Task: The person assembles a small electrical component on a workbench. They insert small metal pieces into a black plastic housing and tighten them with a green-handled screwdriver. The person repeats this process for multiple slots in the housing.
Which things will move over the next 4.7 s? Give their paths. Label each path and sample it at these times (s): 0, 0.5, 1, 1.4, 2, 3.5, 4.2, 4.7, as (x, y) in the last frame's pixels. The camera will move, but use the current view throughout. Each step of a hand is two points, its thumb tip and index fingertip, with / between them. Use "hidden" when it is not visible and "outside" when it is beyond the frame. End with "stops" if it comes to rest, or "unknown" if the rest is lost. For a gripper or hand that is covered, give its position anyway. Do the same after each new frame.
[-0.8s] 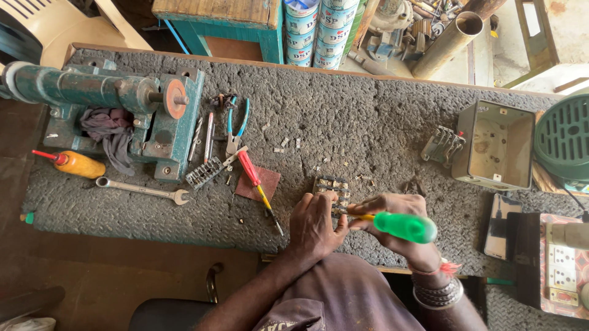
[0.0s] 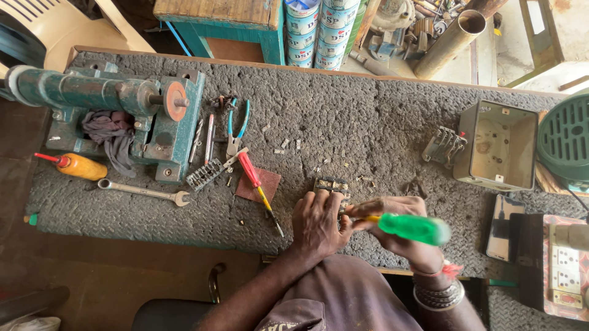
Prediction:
green-handled screwdriver: (370, 219) (365, 221) (362, 222) (366, 223) (365, 217) (425, 177) stops
left hand: (359, 221)/(336, 202) (356, 223)/(336, 205) (352, 218)/(337, 203) (358, 221)/(337, 204) (353, 214)/(337, 201) (330, 221)/(302, 196) (333, 224)/(323, 204) (340, 225)/(329, 200)
right hand: (355, 228)/(357, 213) (367, 232)/(361, 214) (358, 233)/(351, 220) (358, 226)/(357, 217) (355, 228)/(348, 214) (391, 203)/(395, 189) (382, 204)/(388, 185) (386, 202)/(391, 184)

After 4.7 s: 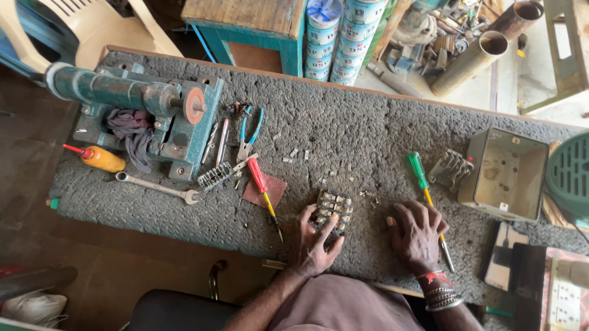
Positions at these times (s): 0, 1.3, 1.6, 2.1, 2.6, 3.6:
small flat metal contact piece: (287, 160) hidden hidden (322, 216) (332, 219) (331, 221)
left hand: (342, 239)/(333, 214) (286, 163)/(284, 164) (298, 190)/(295, 189) (324, 225)/(321, 215) (329, 217)/(332, 218) (329, 224)/(335, 215)
right hand: (389, 221)/(395, 204) (408, 215)/(411, 210) (411, 215)/(417, 208) (331, 225)/(334, 217) (342, 229)/(339, 223) (343, 227)/(338, 226)

